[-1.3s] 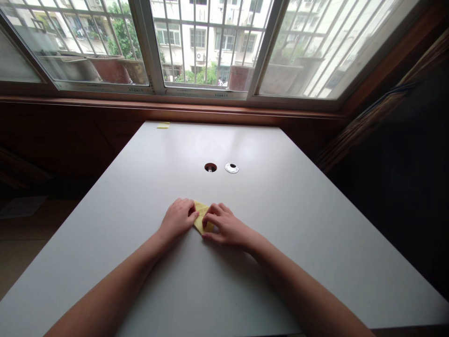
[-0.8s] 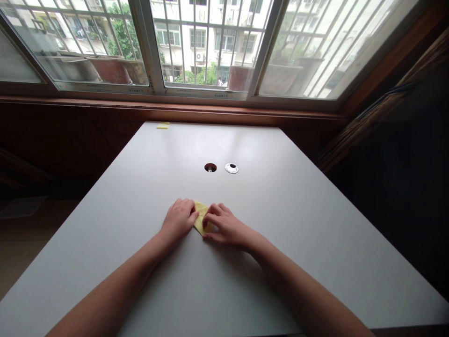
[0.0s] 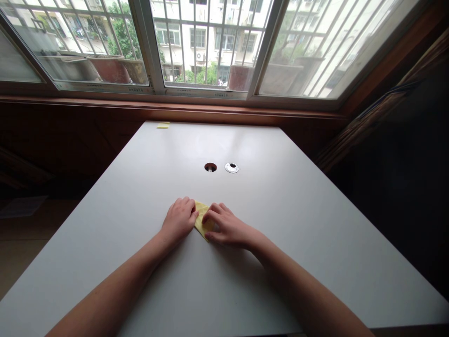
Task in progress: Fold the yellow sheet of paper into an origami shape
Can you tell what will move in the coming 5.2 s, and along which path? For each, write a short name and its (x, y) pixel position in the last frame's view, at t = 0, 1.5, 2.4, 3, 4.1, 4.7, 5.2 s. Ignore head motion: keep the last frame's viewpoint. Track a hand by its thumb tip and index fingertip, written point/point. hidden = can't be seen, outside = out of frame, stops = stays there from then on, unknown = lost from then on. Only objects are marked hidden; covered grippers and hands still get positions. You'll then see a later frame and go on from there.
yellow origami paper: (202, 219) (201, 218) (202, 218) (208, 213) (211, 205) (211, 210) (211, 214)
left hand: (196, 211)/(193, 215) (197, 218)/(192, 211) (189, 206)/(191, 194) (200, 220)/(208, 216) (200, 217)/(204, 194) (204, 228)/(210, 200) (203, 221)/(207, 197)
right hand: (209, 235)/(206, 225) (207, 242)/(200, 227) (209, 241)/(200, 225) (215, 228)/(206, 213) (217, 218)/(220, 189) (218, 220)/(215, 198) (218, 230)/(220, 221)

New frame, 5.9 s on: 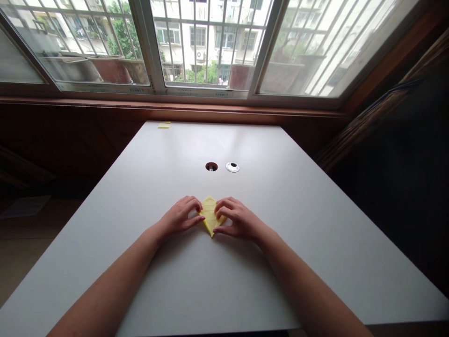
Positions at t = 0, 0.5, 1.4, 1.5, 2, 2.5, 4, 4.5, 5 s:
yellow origami paper: (211, 215) (211, 214) (211, 214) (211, 215) (211, 218) (209, 212) (215, 211) stops
left hand: (204, 218)/(202, 214) (208, 229)/(207, 220) (205, 223)/(205, 224) (205, 221)/(205, 221) (205, 226)/(208, 210) (199, 208)/(200, 191) (207, 221)/(212, 217) (205, 218)/(208, 218) (201, 213)/(205, 213)
right hand: (215, 232)/(219, 222) (215, 233)/(220, 221) (215, 232)/(218, 221) (215, 235)/(217, 220) (218, 219)/(215, 220) (218, 209)/(220, 211) (219, 207)/(223, 212) (230, 199)/(231, 207) (232, 197)/(229, 202)

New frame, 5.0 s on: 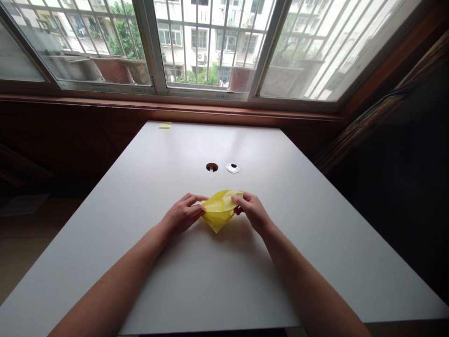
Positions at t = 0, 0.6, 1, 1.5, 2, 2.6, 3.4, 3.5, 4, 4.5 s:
yellow origami paper: (219, 210) (215, 208) (214, 214) (212, 206) (212, 206) (211, 211) (214, 214) (217, 215) (218, 213) (221, 220)
left hand: (203, 213)/(206, 212) (200, 209)/(203, 201) (197, 210)/(204, 198) (201, 211)/(204, 193) (198, 209)/(205, 196) (199, 207)/(206, 204) (206, 213)/(209, 197) (207, 216)/(213, 204) (205, 219)/(207, 215) (210, 233)/(215, 230)
right hand: (233, 197)/(230, 202) (226, 205)/(227, 199) (222, 211)/(218, 194) (226, 210)/(220, 200) (227, 210)/(223, 197) (226, 204)/(221, 194) (221, 208)/(221, 189) (222, 206)/(223, 189) (235, 198)/(229, 195) (232, 224)/(224, 215)

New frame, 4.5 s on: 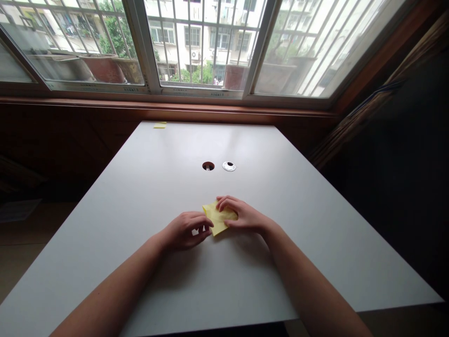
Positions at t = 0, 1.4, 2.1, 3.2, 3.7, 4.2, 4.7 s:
yellow origami paper: (219, 218) (216, 236) (216, 234) (223, 223) (223, 223) (224, 220) (226, 220)
left hand: (208, 232)/(212, 229) (203, 242)/(221, 230) (201, 236)/(218, 217) (212, 241)/(220, 230) (215, 239)/(222, 228) (216, 242)/(221, 230) (216, 239)/(219, 229)
right hand: (229, 222)/(222, 214) (224, 267)/(220, 247) (228, 242)/(222, 243) (237, 213)/(238, 218) (227, 221)/(228, 218) (235, 211)/(239, 218) (241, 208)/(245, 217)

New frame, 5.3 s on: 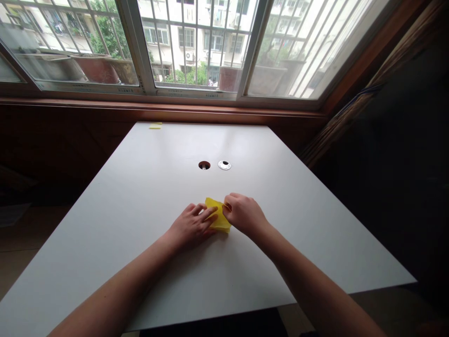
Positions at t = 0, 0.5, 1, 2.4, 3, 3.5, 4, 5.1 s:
yellow origami paper: (218, 214) (218, 213) (216, 217) (206, 218) (209, 218) (208, 219) (206, 220) (211, 221)
left hand: (215, 231)/(217, 217) (215, 234)/(219, 220) (217, 235)/(217, 222) (203, 224)/(216, 217) (204, 220)/(210, 216) (205, 224)/(209, 209) (198, 222)/(207, 218) (214, 238)/(217, 210)
right hand: (228, 207)/(230, 211) (231, 203)/(232, 207) (223, 212)/(223, 210) (226, 225)/(225, 224) (224, 221)/(223, 222) (224, 223)/(218, 221) (225, 227)/(217, 224) (225, 218)/(220, 217)

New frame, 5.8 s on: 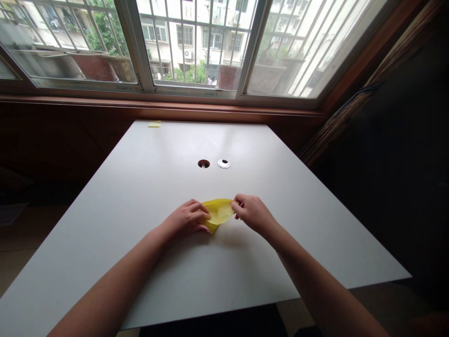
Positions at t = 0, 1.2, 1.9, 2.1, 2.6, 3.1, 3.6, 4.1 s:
left hand: (209, 229)/(211, 220) (206, 221)/(205, 225) (210, 220)/(209, 209) (210, 217)/(210, 207) (205, 213)/(203, 216) (206, 212)/(209, 202) (205, 212)/(207, 205) (205, 211)/(207, 206)
right hand: (234, 204)/(236, 212) (234, 208)/(225, 192) (230, 206)/(223, 190) (227, 206)/(220, 190) (233, 204)/(225, 191) (231, 203)/(223, 192) (221, 220)/(220, 189) (222, 224)/(221, 193)

